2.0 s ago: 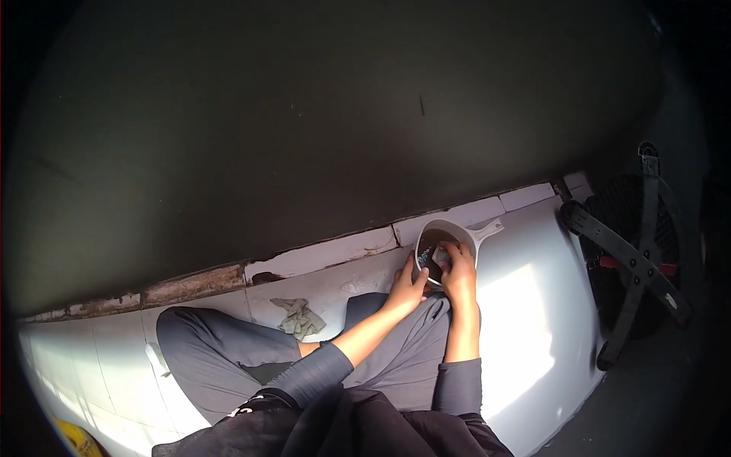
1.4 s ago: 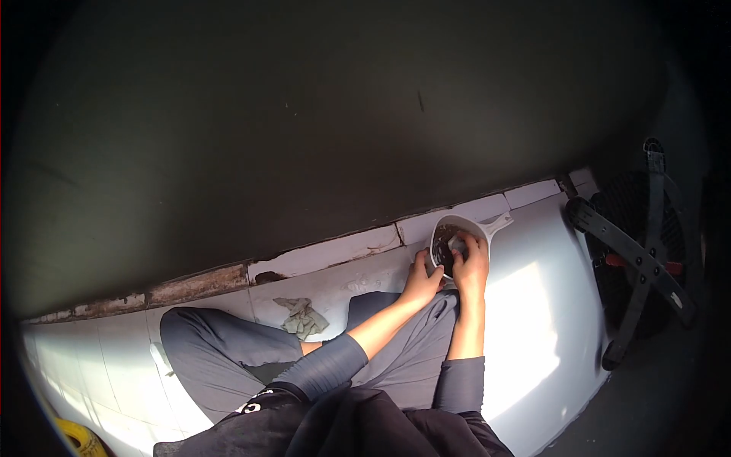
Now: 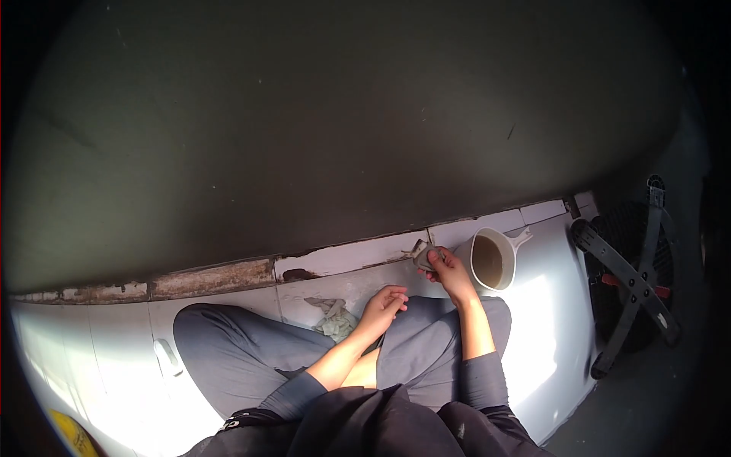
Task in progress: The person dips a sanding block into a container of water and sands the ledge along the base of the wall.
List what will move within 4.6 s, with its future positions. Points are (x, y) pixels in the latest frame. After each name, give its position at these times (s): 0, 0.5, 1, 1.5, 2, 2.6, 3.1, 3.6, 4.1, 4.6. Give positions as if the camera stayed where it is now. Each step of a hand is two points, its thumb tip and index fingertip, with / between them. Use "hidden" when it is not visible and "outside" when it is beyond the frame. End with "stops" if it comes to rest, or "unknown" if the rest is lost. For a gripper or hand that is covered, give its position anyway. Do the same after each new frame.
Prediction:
small grey sanding block: (424, 255) (427, 252) (428, 241) (428, 241) (427, 235) (433, 232) (422, 233) (431, 232) (424, 232) (424, 232)
right hand: (430, 248)/(423, 249) (428, 250)/(432, 249) (429, 233)/(434, 226) (424, 247)/(430, 230) (426, 239)/(430, 225) (427, 238)/(430, 223) (423, 238)/(425, 225) (428, 238)/(432, 225) (425, 237)/(427, 226) (421, 238)/(424, 228)

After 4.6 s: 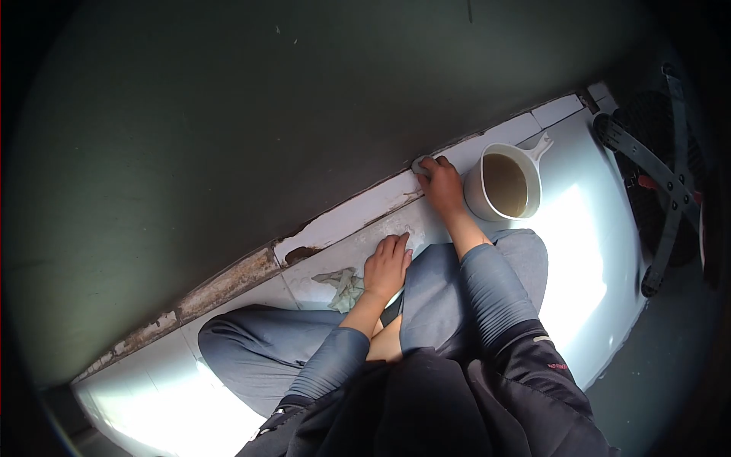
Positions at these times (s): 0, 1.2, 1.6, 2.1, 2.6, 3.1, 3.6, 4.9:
small grey sanding block: (421, 167) (417, 170) (427, 165) (426, 164) (403, 178) (426, 166) (426, 166) (415, 179)
right hand: (421, 175)/(420, 162) (423, 176)/(422, 162) (424, 171)/(425, 159) (423, 173)/(424, 160) (409, 182)/(408, 169) (420, 175)/(420, 163) (424, 174)/(427, 162) (416, 184)/(415, 172)

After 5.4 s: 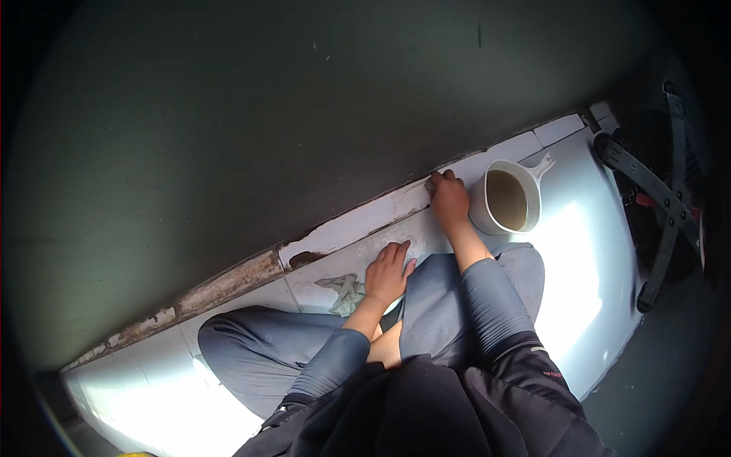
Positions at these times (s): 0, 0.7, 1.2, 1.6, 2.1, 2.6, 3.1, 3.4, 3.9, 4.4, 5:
small grey sanding block: (433, 184) (411, 187) (410, 189) (383, 204) (395, 198) (396, 200) (396, 200) (437, 179) (435, 182) (414, 198) (395, 211)
right hand: (432, 190)/(433, 177) (416, 193)/(411, 180) (414, 195)/(412, 183) (385, 213)/(380, 199) (397, 205)/(392, 193) (404, 204)/(399, 192) (397, 206)/(394, 194) (437, 186)/(438, 174) (434, 187)/(431, 176) (421, 198)/(412, 198) (400, 213)/(393, 216)

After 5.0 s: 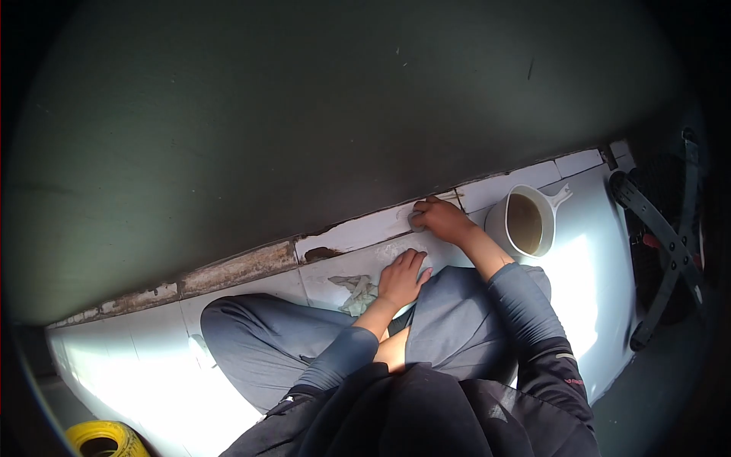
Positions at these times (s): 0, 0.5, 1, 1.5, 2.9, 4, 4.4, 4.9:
small grey sanding block: (417, 219) (411, 219) (412, 214) (414, 218) (390, 228) (415, 219) stops
right hand: (422, 222)/(415, 225) (416, 224)/(410, 214) (423, 215)/(418, 206) (417, 226)/(410, 217) (401, 237)/(391, 233) (423, 228)/(412, 224) (430, 226)/(415, 222) (423, 227)/(412, 224)

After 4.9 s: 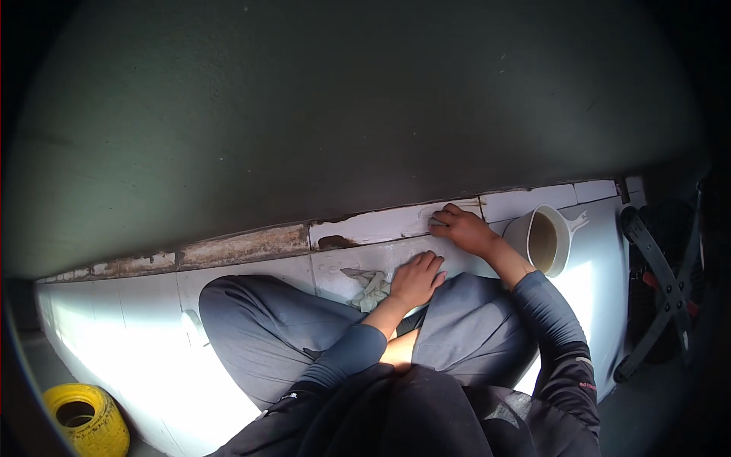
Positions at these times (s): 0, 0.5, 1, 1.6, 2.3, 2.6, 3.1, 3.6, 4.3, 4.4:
small grey sanding block: (436, 222) (431, 221) (410, 226) (440, 221) (416, 225) (445, 220) (438, 221) (413, 226) (429, 223) (447, 219)
right hand: (445, 231)/(435, 226) (440, 232)/(431, 228) (421, 236)/(411, 232) (447, 231)/(438, 227) (429, 235)/(423, 233) (456, 230)/(447, 226) (447, 230)/(439, 228) (425, 235)/(416, 232) (439, 231)/(433, 228) (454, 227)/(448, 226)

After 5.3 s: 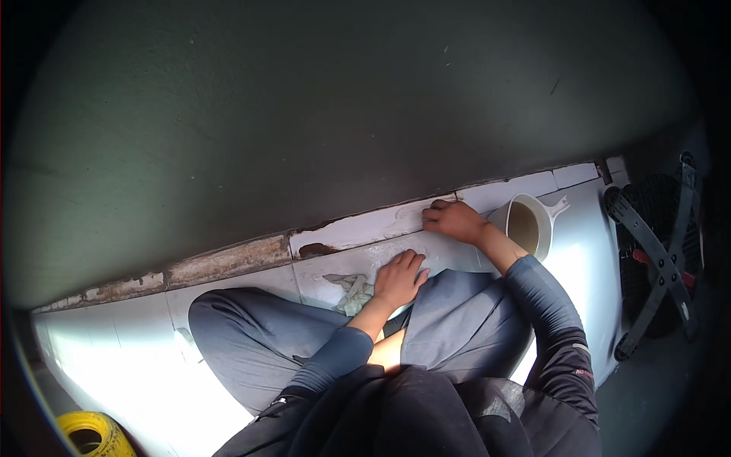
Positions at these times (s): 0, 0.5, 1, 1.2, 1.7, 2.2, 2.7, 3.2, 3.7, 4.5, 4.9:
small grey sanding block: (427, 218) (433, 214) (432, 214) (438, 213) (440, 210) (430, 215) (410, 220) (389, 227) (408, 222) (360, 234) (431, 215)
right hand: (437, 224)/(430, 224) (442, 222)/(435, 221) (438, 222)/(433, 222) (446, 221)/(439, 220) (446, 219)/(438, 218) (439, 223)/(433, 222) (423, 228)/(418, 227) (407, 232)/(399, 231) (419, 230)/(412, 228) (374, 241)/(368, 239) (436, 223)/(430, 222)

